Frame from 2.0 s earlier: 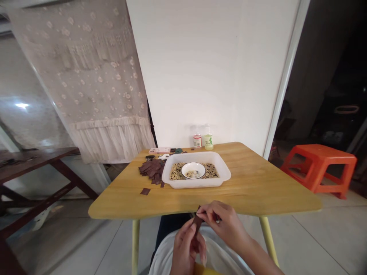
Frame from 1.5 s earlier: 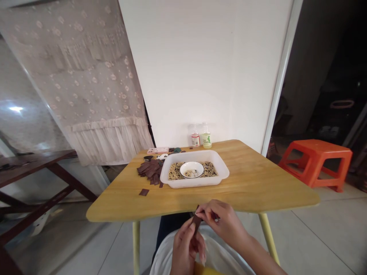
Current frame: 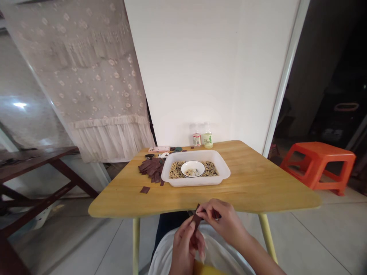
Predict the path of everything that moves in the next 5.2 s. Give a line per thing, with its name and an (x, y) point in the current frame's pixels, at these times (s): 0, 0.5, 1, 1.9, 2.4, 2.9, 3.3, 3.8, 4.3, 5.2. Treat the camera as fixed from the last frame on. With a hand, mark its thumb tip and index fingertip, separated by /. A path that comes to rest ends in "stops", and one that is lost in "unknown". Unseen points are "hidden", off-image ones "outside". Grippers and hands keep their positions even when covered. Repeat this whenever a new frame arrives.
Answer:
right hand: (202, 212)/(209, 221) (201, 213)/(212, 216) (200, 212)/(213, 217) (202, 211)/(214, 219) (202, 210)/(216, 220) (202, 211)/(218, 221) stops

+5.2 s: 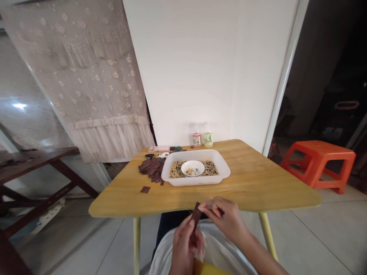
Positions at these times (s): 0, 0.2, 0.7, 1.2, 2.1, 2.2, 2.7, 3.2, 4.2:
right hand: (204, 209)/(220, 220) (200, 215)/(216, 225) (201, 213)/(217, 224) (201, 213)/(218, 223) (204, 209)/(219, 221) (203, 211)/(219, 222) (203, 210)/(220, 220) (202, 216)/(219, 225) (200, 218)/(217, 227)

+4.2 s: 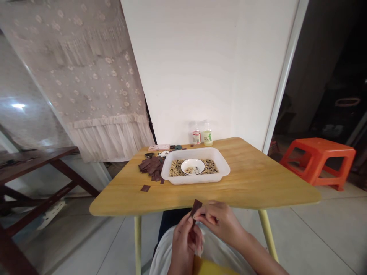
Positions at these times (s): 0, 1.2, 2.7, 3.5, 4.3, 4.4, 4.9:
right hand: (200, 215)/(216, 225) (202, 211)/(217, 221) (204, 209)/(218, 220) (202, 212)/(217, 222) (204, 207)/(218, 219) (203, 208)/(217, 220) (201, 214)/(216, 225)

